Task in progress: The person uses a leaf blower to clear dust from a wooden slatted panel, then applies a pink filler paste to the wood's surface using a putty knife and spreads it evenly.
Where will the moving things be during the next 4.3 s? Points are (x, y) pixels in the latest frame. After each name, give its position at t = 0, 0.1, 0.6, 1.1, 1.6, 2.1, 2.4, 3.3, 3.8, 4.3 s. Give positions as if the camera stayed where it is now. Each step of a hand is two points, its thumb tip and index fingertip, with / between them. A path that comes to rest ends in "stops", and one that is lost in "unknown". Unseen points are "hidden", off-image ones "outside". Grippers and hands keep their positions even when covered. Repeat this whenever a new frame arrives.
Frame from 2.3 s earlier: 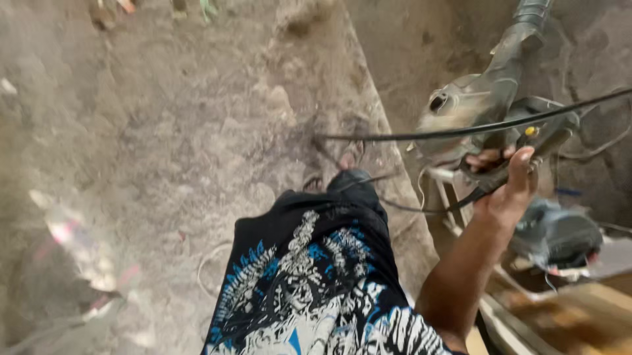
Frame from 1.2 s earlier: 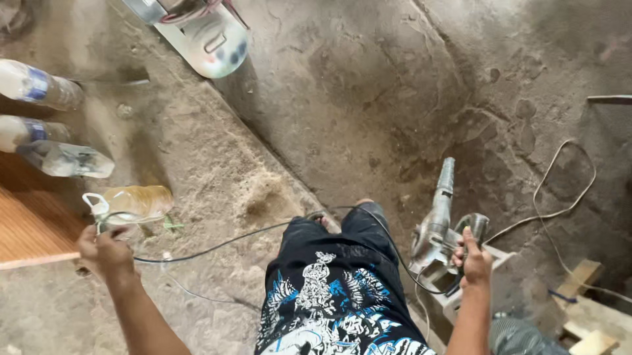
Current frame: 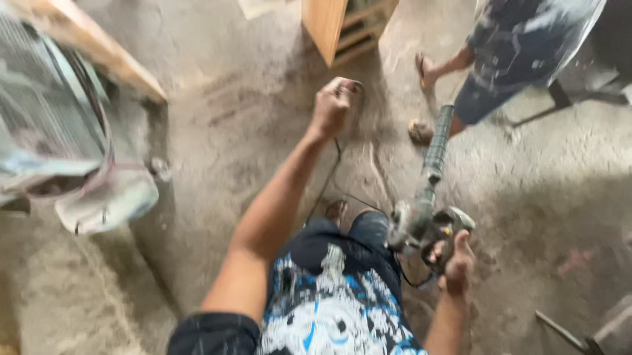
grey corded leaf blower: (425, 219) (434, 192) (415, 94) (394, 29) outside outside outside outside outside outside
left hand: (344, 87)/(348, 91) (360, 62)/(366, 68) (277, 191)/(279, 199) (282, 165)/(285, 168) (179, 80)/(186, 85) (142, 8)/(149, 14) outside outside outside outside
right hand: (465, 232)/(442, 231) (474, 200)/(453, 203) (439, 80)/(432, 96) (413, 14)/(416, 29) outside outside outside outside outside outside

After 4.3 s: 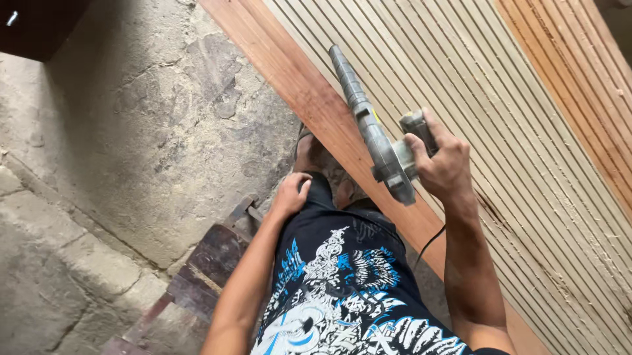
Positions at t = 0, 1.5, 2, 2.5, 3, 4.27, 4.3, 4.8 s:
grey corded leaf blower: (390, 153) (442, 155) outside outside (631, 282) outside outside outside
left hand: (308, 182)/(308, 177) (295, 69)/(290, 32) (343, 108)/(336, 77) (387, 159)/(390, 132) (373, 147)/(370, 120) (355, 92)/(327, 46) (355, 92)/(326, 46) (354, 91)/(321, 51)
right hand: (410, 138)/(425, 109) (460, 150)/(489, 136) outside outside outside unknown

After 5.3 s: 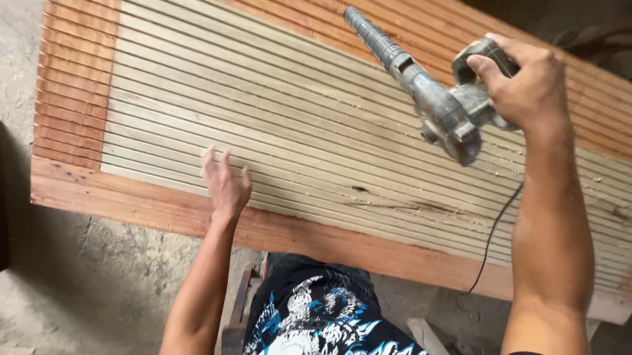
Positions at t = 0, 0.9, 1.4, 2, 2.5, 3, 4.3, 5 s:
grey corded leaf blower: (446, 106) (487, 161) (465, 159) (430, 178) (426, 196) (407, 208) (468, 130) (453, 140)
right hand: (472, 59)/(484, 38) (539, 168)/(552, 149) (499, 175)/(514, 154) (465, 179)/(466, 181) (458, 197)/(460, 197) (428, 204)/(429, 194) (496, 136)/(509, 136) (487, 143)/(493, 147)

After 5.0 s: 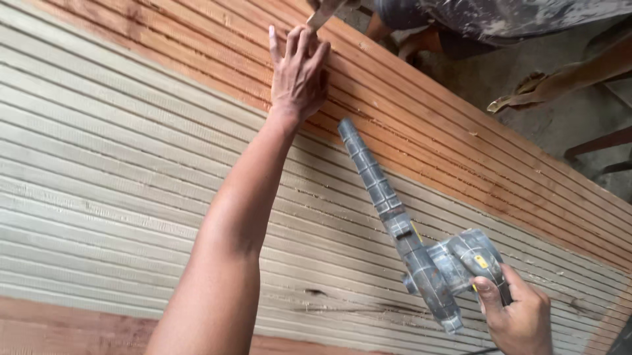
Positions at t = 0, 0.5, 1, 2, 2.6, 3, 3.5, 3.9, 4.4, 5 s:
grey corded leaf blower: (433, 258) (428, 263) (427, 258) (475, 241) (454, 282) (536, 321) outside outside outside outside
left hand: (325, 72)/(325, 43) (327, 75)/(326, 48) (325, 75)/(339, 53) (290, 153)/(277, 114) (250, 205)/(237, 169) (250, 203)/(237, 166) (217, 251)/(207, 218) outside outside outside
right hand: (475, 280)/(479, 275) (471, 281)/(471, 283) (475, 269)/(475, 276) (518, 233)/(523, 233) (497, 267)/(517, 279) (587, 298)/(590, 329) outside outside outside outside

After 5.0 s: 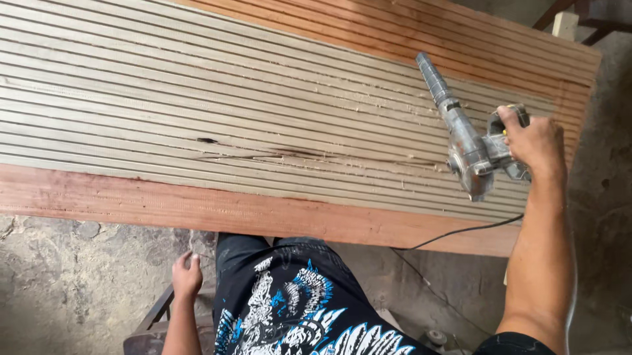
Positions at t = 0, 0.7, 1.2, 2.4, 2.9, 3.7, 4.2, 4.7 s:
grey corded leaf blower: (474, 148) (489, 216) (516, 224) (560, 248) (569, 266) (578, 312) (471, 286) (385, 290)
left hand: (197, 254)/(189, 249) (188, 219)/(169, 207) (231, 220)/(214, 213) (348, 210)/(337, 195) (361, 223)/(355, 203) (360, 224)/(358, 201) (328, 222)/(319, 201) (196, 220)/(174, 206)
right hand: (500, 109)/(509, 139) (520, 190)/(528, 212) (564, 206)/(557, 219) (574, 223)/(569, 226) (594, 238)/(607, 252) (602, 282)/(619, 300) (481, 283)/(493, 280) (388, 299)/(407, 289)

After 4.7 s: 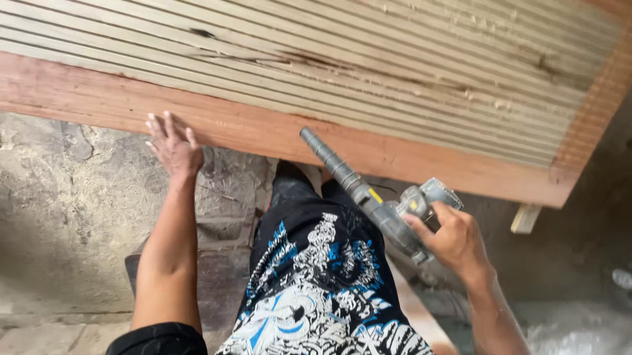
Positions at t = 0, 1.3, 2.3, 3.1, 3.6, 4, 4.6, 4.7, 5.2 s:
grey corded leaf blower: (400, 215) (440, 309) (442, 283) (432, 248) (434, 228) stops
left hand: (194, 131)/(168, 113) (445, 187)/(464, 169) (543, 201)/(566, 177) (561, 189)/(590, 175) (568, 240)/(585, 223) (571, 263)/(576, 245) (576, 209)/(567, 191) (562, 194)/(557, 180) (457, 220)/(464, 209)
right hand: (407, 219)/(428, 212) (486, 336)/(483, 333) (479, 308)/(469, 308) (456, 259)/(454, 261) (473, 296)/(468, 293) (484, 325)/(478, 323) outside outside outside

